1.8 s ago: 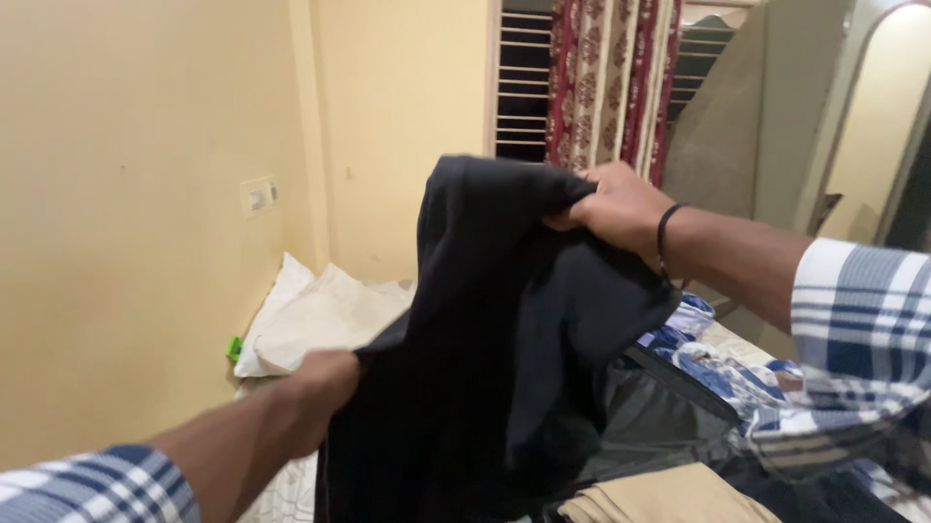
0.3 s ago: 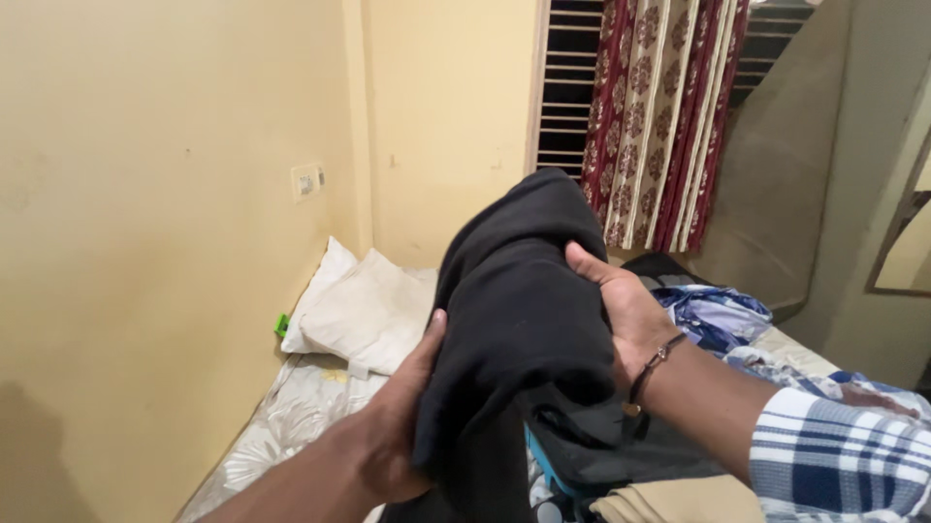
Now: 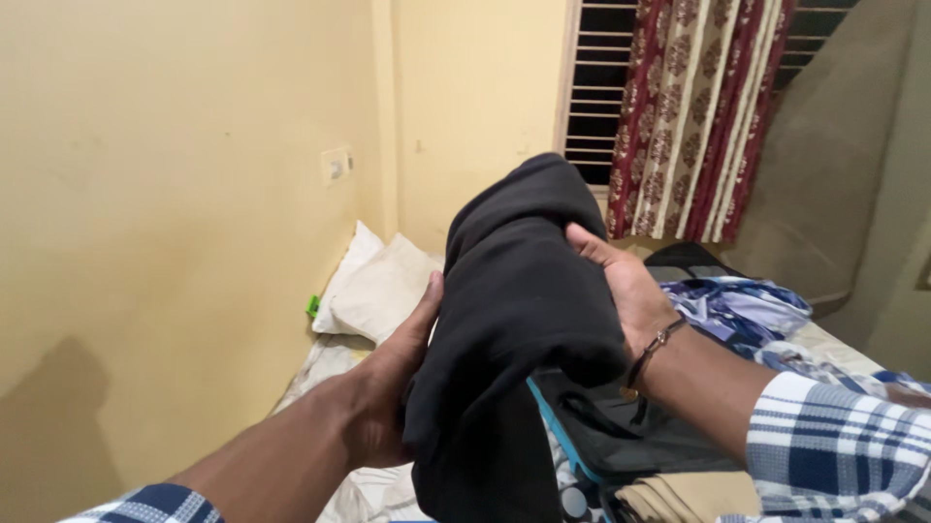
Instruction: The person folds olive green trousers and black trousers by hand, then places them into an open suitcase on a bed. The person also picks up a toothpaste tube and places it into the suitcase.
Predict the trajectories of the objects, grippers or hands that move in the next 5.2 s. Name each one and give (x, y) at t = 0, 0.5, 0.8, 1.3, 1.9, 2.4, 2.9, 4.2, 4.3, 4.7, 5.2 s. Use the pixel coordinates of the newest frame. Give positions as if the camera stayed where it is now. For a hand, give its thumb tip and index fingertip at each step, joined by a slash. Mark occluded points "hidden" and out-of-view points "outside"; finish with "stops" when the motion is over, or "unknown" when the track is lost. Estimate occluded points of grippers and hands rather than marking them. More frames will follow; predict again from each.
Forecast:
black trousers with a thin white side stripe: (512, 323) (470, 360) (471, 400) (463, 448) (483, 467) (515, 427) (535, 434) (508, 401) (511, 418) (523, 402) (553, 391)
left hand: (432, 280)/(514, 362) (430, 276)/(471, 318) (439, 358)/(461, 369) (441, 386)/(462, 396) (542, 394)/(552, 371) (491, 350)/(481, 326) (473, 349)/(483, 372) (526, 338)/(499, 294) (552, 360)/(522, 303) (523, 331)/(531, 337) (448, 344)/(475, 392)
right hand: (571, 231)/(522, 252) (507, 285)/(463, 305) (505, 342)/(483, 375) (496, 390)/(518, 385) (518, 299)/(490, 359) (534, 327)/(511, 360) (564, 312)/(539, 344) (541, 302)/(530, 346) (530, 300)/(524, 345) (541, 324)/(528, 352) (580, 307)/(551, 337)

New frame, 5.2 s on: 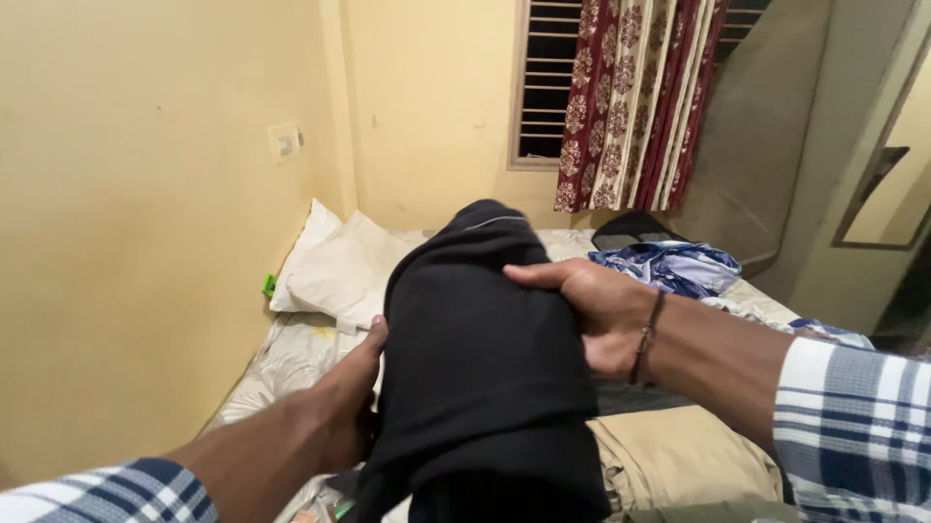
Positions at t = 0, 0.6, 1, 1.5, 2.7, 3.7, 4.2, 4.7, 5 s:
black trousers with a thin white side stripe: (487, 356) (504, 341) (442, 339) (497, 363) (467, 292) (494, 323) (504, 341) (508, 336) (507, 308)
left hand: (383, 316)/(416, 363) (455, 281)/(489, 319) (457, 290)/(452, 219) (530, 271)/(484, 249) (391, 236)/(449, 247) (382, 245)/(433, 315) (415, 294)/(439, 339) (437, 278)/(454, 312) (448, 232)/(479, 266)
right hand: (509, 272)/(482, 303) (553, 267)/(528, 289) (532, 261)/(555, 301) (548, 254)/(507, 289) (590, 243)/(482, 292) (541, 253)/(514, 276) (565, 268)/(530, 312) (572, 282)/(542, 315) (574, 283)/(545, 312)

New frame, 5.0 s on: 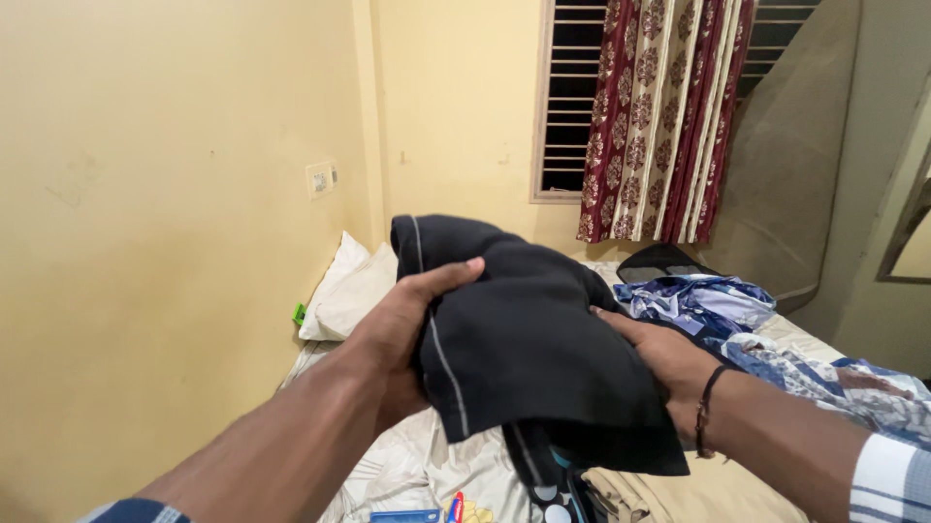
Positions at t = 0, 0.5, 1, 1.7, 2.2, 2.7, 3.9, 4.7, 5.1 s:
black trousers with a thin white side stripe: (531, 337) (508, 288) (531, 294) (581, 365) (656, 382) (737, 392) outside outside outside
left hand: (477, 265)/(505, 296) (479, 226)/(491, 244) (487, 210)/(528, 237) (532, 320)/(500, 333) (598, 330)/(573, 349) (653, 327)/(617, 359) (894, 433)/(746, 336) outside/(840, 327) outside/(835, 295)
right hand: (597, 314)/(569, 341) (590, 235)/(576, 231) (622, 241)/(543, 281) (623, 312)/(635, 288) (717, 326)/(719, 307) (805, 362)/(792, 354) outside outside outside

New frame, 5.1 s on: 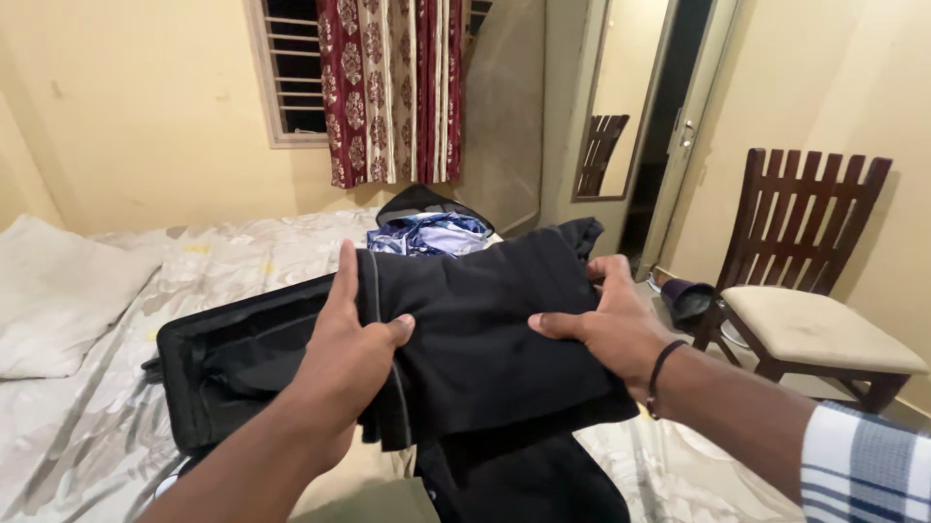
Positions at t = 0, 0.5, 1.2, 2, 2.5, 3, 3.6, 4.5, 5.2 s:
black trousers with a thin white side stripe: (487, 341) (470, 301) (518, 334) (529, 389) (497, 383) (502, 392) (498, 379) (494, 385) (497, 398)
left hand: (412, 318)/(336, 248) (405, 273)/(338, 212) (444, 330)/(456, 306) (499, 441)/(458, 361) (475, 435)/(445, 365) (483, 423)/(453, 372) (510, 443)/(500, 377) (492, 405)/(495, 400) (496, 450)/(486, 377)
right hand: (534, 319)/(585, 272) (519, 280)/(569, 242) (554, 307)/(580, 271) (560, 369)/(570, 327) (538, 372)/(545, 329) (538, 381)/(539, 340) (565, 415)/(509, 356) (553, 398)/(519, 372) (539, 415)/(516, 356)

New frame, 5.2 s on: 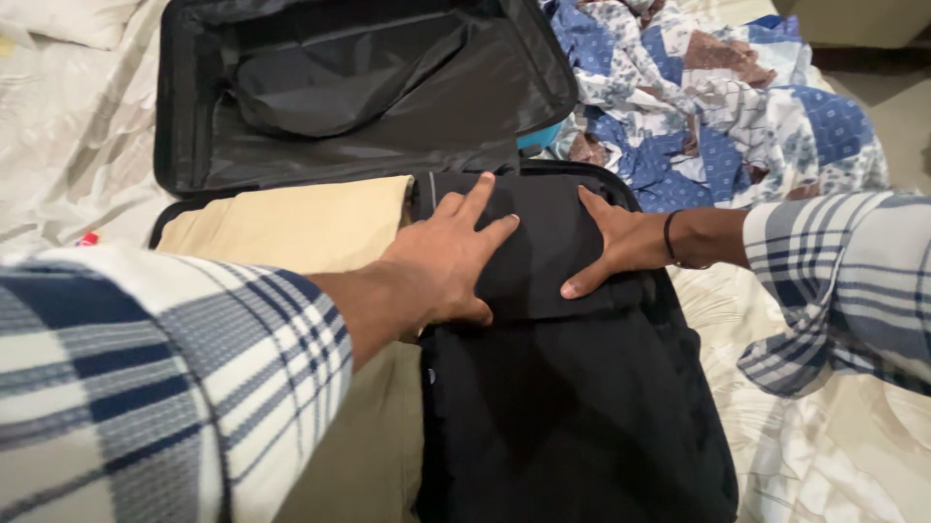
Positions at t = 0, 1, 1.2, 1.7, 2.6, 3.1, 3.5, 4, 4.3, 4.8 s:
black trousers with a thin white side stripe: (524, 247) (520, 247) (517, 242) (518, 239) (523, 247) (490, 232) stops
left hand: (480, 326)/(511, 221) (471, 303)/(489, 236) (470, 305)/(496, 235) (475, 306)/(493, 223) (466, 302)/(454, 222) (395, 175)/(377, 102) (351, 305)/(330, 231) (143, 392)/(127, 308) outside outside
right hand: (568, 295)/(588, 189) (595, 311)/(575, 221) (600, 299)/(580, 220) (589, 299)/(572, 222) (639, 277)/(610, 191) (599, 163)/(639, 69) (582, 244)/(615, 146) (522, 286)/(557, 160) (377, 311)/(412, 158) (95, 310)/(108, 124)

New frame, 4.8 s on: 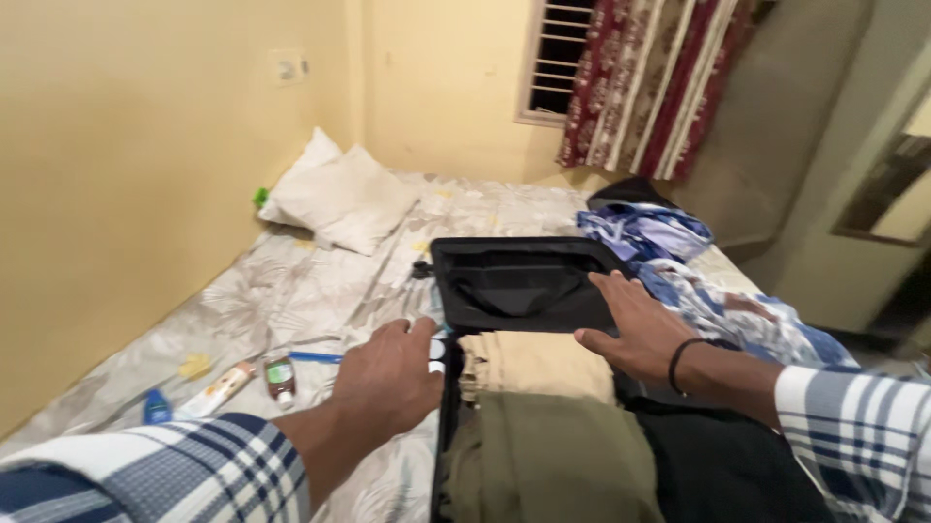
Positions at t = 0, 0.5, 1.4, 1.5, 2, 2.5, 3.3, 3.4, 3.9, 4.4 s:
open suitcase with black lining: (567, 349) (567, 349) (567, 349) (567, 349) (567, 349) (567, 349) (557, 380) (558, 385) (553, 389) (577, 373)
left hand: (432, 377)/(423, 339) (297, 423)/(287, 401) (517, 459)/(495, 415) (535, 479)/(508, 427) outside outside outside outside outside outside/(368, 507)
right hand: (582, 339)/(598, 277) (463, 353)/(471, 303) (697, 411)/(703, 363) (734, 427)/(743, 381) (764, 428)/(765, 375) (750, 434)/(746, 380) (672, 418)/(664, 366) (652, 424)/(646, 372) (614, 425)/(611, 374) (575, 439)/(577, 383)

